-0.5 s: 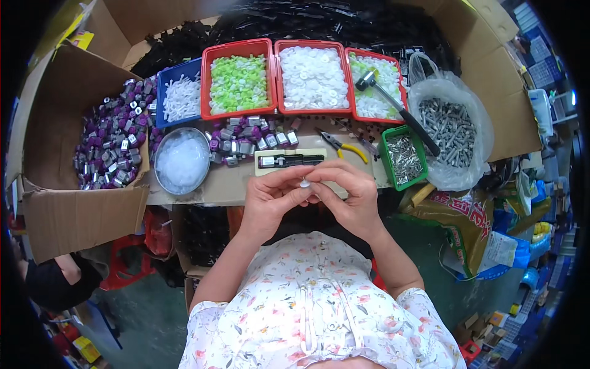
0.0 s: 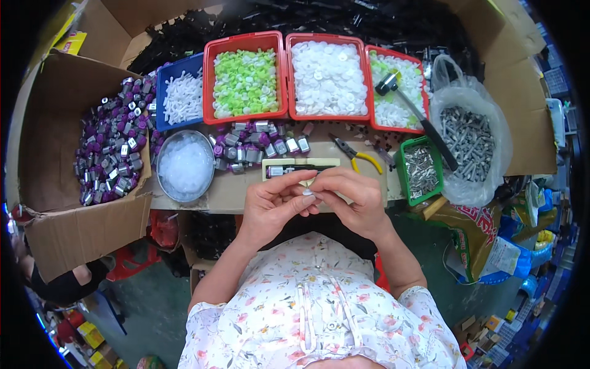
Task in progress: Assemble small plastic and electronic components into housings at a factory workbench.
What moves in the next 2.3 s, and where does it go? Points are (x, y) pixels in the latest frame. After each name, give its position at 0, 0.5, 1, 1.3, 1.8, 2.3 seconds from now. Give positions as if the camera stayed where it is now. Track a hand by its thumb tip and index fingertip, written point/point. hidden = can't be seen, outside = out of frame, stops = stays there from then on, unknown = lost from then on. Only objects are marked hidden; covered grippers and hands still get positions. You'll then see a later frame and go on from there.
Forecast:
small white plastic gear: (307, 192) (292, 175) (293, 173) (294, 173) (294, 172) hidden
left hand: (309, 198)/(312, 170) (286, 192)/(284, 178) (288, 198)/(295, 182) (292, 195)/(300, 182) (288, 195)/(294, 181) (364, 140)/(371, 131)
right hand: (318, 194)/(315, 185) (307, 180)/(306, 175) (308, 179)/(305, 172) (311, 180)/(306, 173) (396, 164)/(393, 156) (418, 167)/(420, 166)

